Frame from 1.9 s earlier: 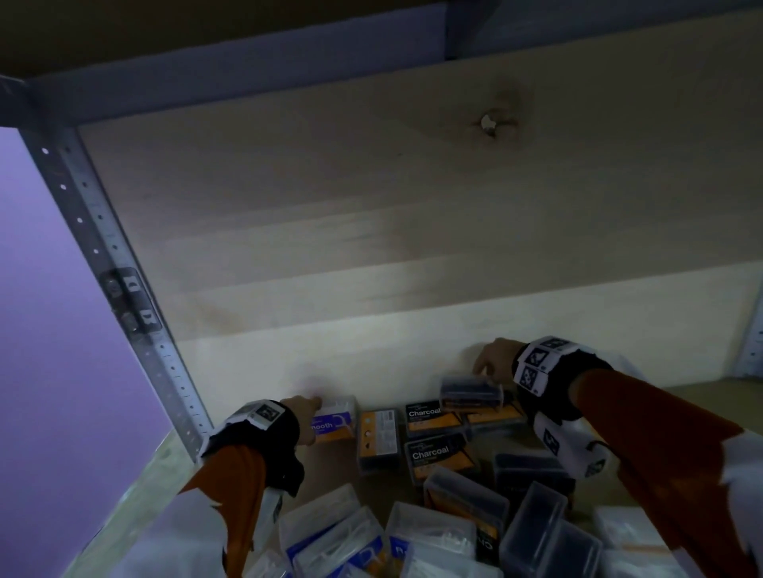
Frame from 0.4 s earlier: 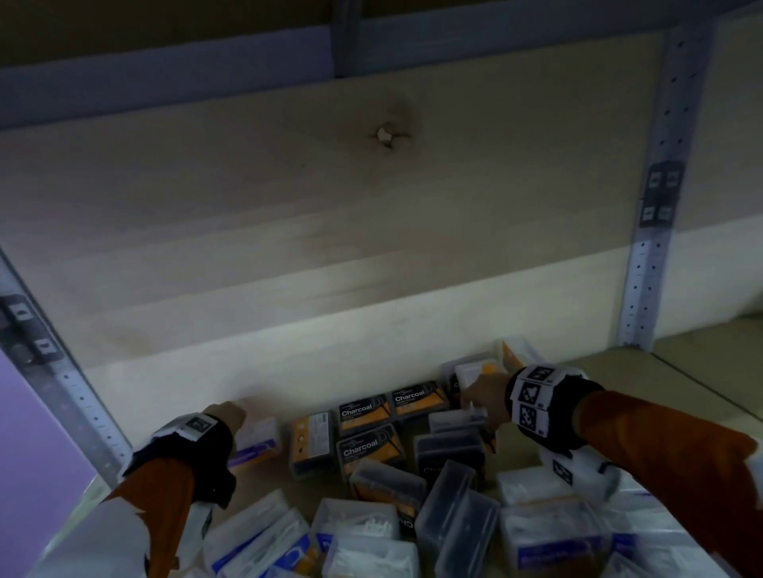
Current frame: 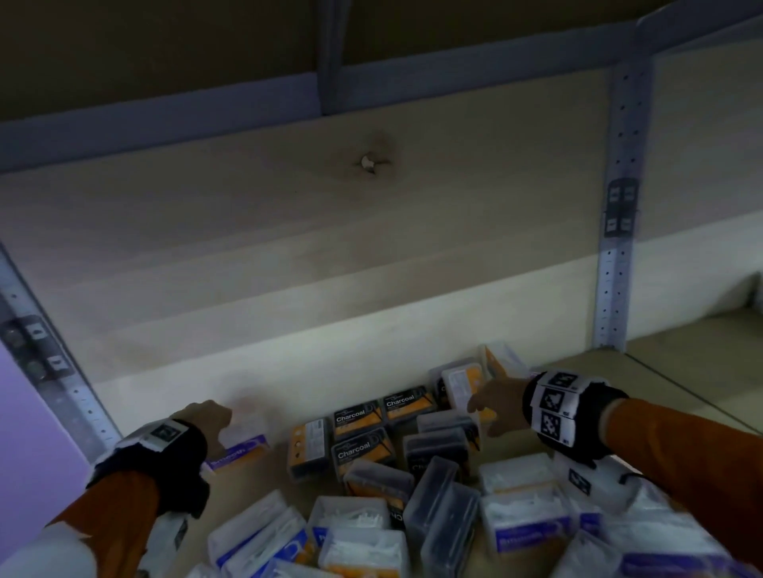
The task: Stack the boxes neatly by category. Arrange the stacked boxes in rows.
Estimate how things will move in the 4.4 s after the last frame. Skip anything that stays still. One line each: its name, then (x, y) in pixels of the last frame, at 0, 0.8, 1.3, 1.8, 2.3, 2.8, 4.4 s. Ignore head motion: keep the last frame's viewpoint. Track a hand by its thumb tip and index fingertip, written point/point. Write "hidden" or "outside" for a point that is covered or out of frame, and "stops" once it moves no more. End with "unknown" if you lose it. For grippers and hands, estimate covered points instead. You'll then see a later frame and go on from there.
Smooth floss pick box with purple label: (238, 443) (435, 424) (514, 414) (523, 433) (531, 446) (522, 445) (522, 445)
left hand: (230, 440)/(231, 412) (415, 430)/(409, 386) (495, 425)/(482, 390) (502, 435)/(495, 403) (502, 479)/(505, 404) (482, 439)/(477, 420) (358, 414)/(354, 387)
right hand: (481, 425)/(461, 400) outside/(607, 517) outside/(588, 519) outside/(587, 520) outside/(587, 518) outside/(588, 525) (520, 362)/(519, 348)

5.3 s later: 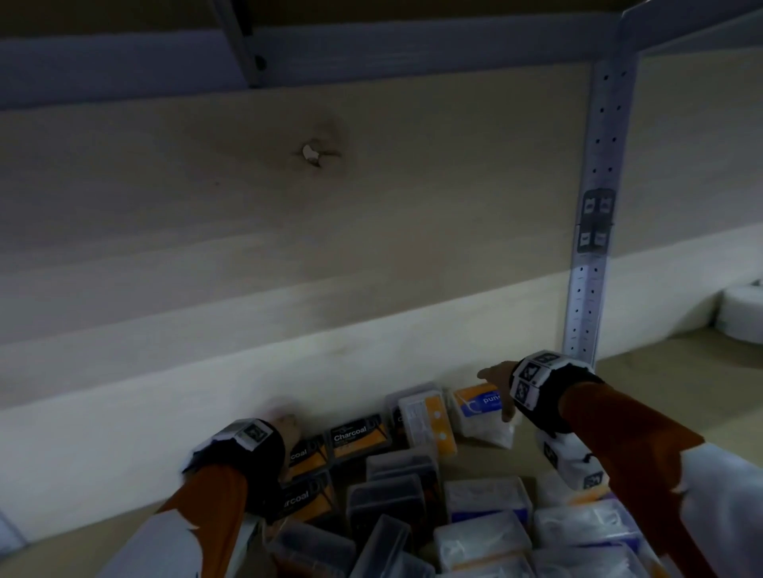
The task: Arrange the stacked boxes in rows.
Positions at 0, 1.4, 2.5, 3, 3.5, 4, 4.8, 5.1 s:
Round floss pick box with blue label: (479, 404) (523, 396) (564, 396) (574, 393) (529, 418) (361, 513) (178, 543) (171, 551)
black Charcoal floss pick box: (305, 456) (327, 446) (372, 444) (366, 448) (359, 457) stops
left hand: (302, 445)/(286, 413) (319, 444)/(320, 421) (356, 462)/(353, 439) (352, 459)/(350, 422) (286, 521)/(291, 501) outside outside outside
right hand: (498, 413)/(485, 370) (530, 395)/(525, 358) (574, 398)/(564, 354) (584, 397)/(575, 353) (544, 425)/(530, 371) (382, 512)/(366, 446) (186, 534)/(192, 479) (183, 518)/(189, 483)

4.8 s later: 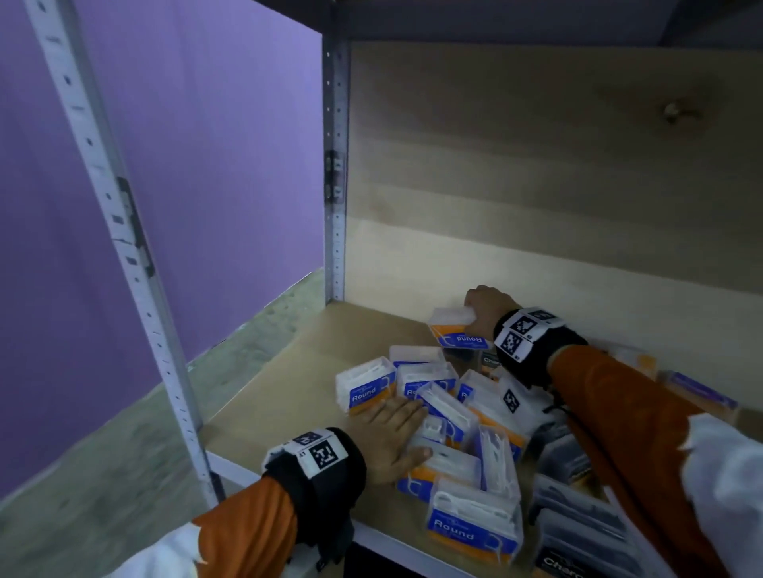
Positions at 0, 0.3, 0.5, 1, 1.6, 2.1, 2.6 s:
Round floss pick box with blue label: (458, 329) (443, 334) (440, 341) (444, 349) (443, 345) (450, 353) (450, 353)
left hand: (429, 446)/(423, 403) (429, 446)/(424, 402) (426, 445)/(422, 401) (425, 445)/(422, 402) (424, 446)/(420, 403) (424, 451)/(421, 406) (424, 418)/(416, 410)
right hand: (463, 327)/(468, 304) (454, 322)/(456, 308) (453, 331)/(456, 335) (451, 340)/(453, 329) (448, 350)/(453, 329) (481, 341)/(494, 347) (580, 342)/(577, 331)

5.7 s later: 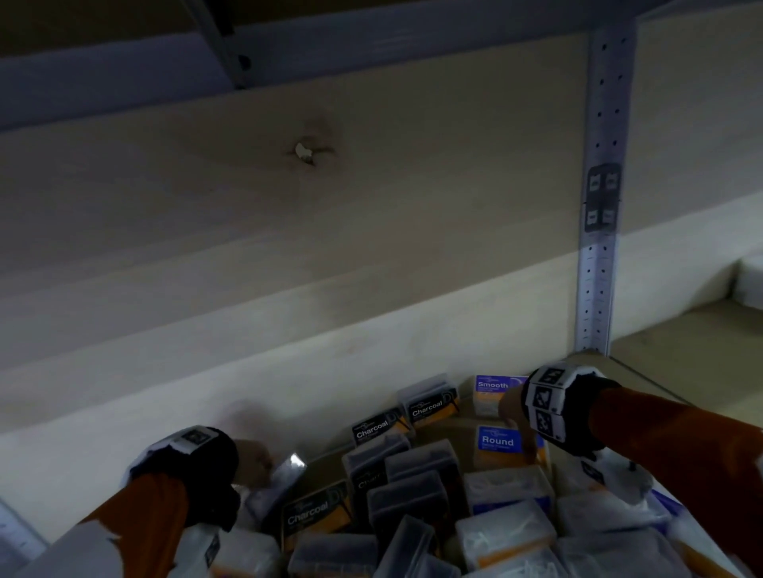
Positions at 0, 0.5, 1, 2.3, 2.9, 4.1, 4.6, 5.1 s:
Round floss pick box with blue label: hidden hidden (513, 434) (509, 386) outside outside outside outside
black Charcoal floss pick box: hidden hidden (283, 478) (295, 494) (284, 509) stops

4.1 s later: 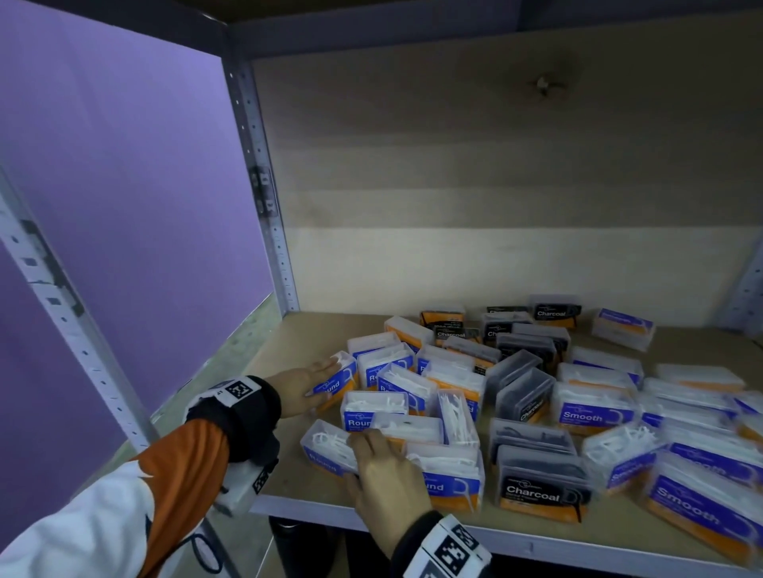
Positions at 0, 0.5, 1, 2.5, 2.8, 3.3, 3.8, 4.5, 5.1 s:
Smooth floss pick box with purple label: (624, 329) (624, 329) (624, 329) (624, 329) (624, 329) (632, 324) (675, 355) (757, 385) outside
black Charcoal floss pick box: (554, 311) (554, 311) (554, 311) (554, 311) (554, 311) (563, 311) (560, 316) (558, 323) (566, 342)
left hand: (330, 392)/(333, 352) (330, 398)/(331, 355) (333, 402)/(334, 356) (541, 299)/(545, 296) (554, 294)/(554, 292) (557, 302)/(565, 296) (552, 299)/(542, 303) (559, 318)/(563, 301) (566, 328)/(575, 319)
right hand: (354, 465)/(345, 428) (338, 558)/(357, 496) (354, 562)/(370, 500) (693, 340)/(676, 311) (676, 342)/(662, 314) (679, 332)/(669, 323) (711, 356)/(708, 348) outside outside

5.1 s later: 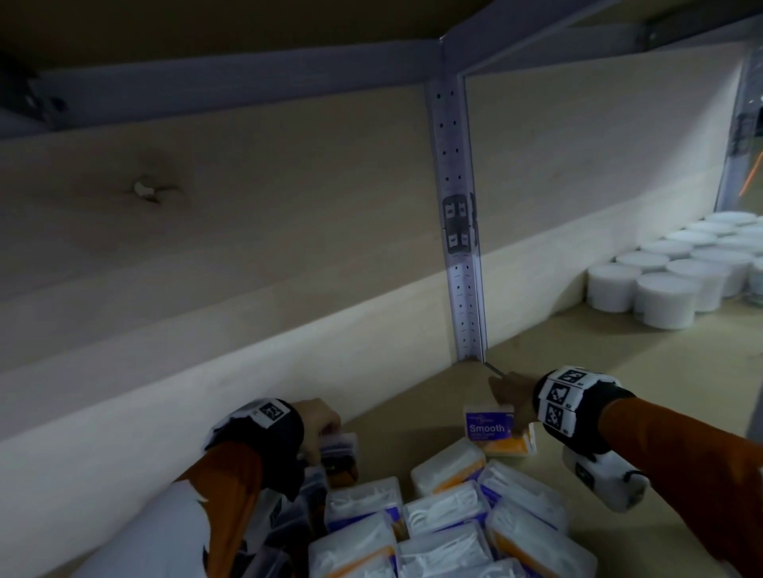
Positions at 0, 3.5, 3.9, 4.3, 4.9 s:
black Charcoal floss pick box: (337, 458) (321, 456) (307, 467) (295, 501) outside
left hand: (321, 454)/(333, 428) (239, 465)/(253, 435) (220, 478)/(231, 455) outside outside
right hand: (512, 429)/(495, 411) (344, 447)/(344, 447) (333, 474)/(345, 476) outside outside

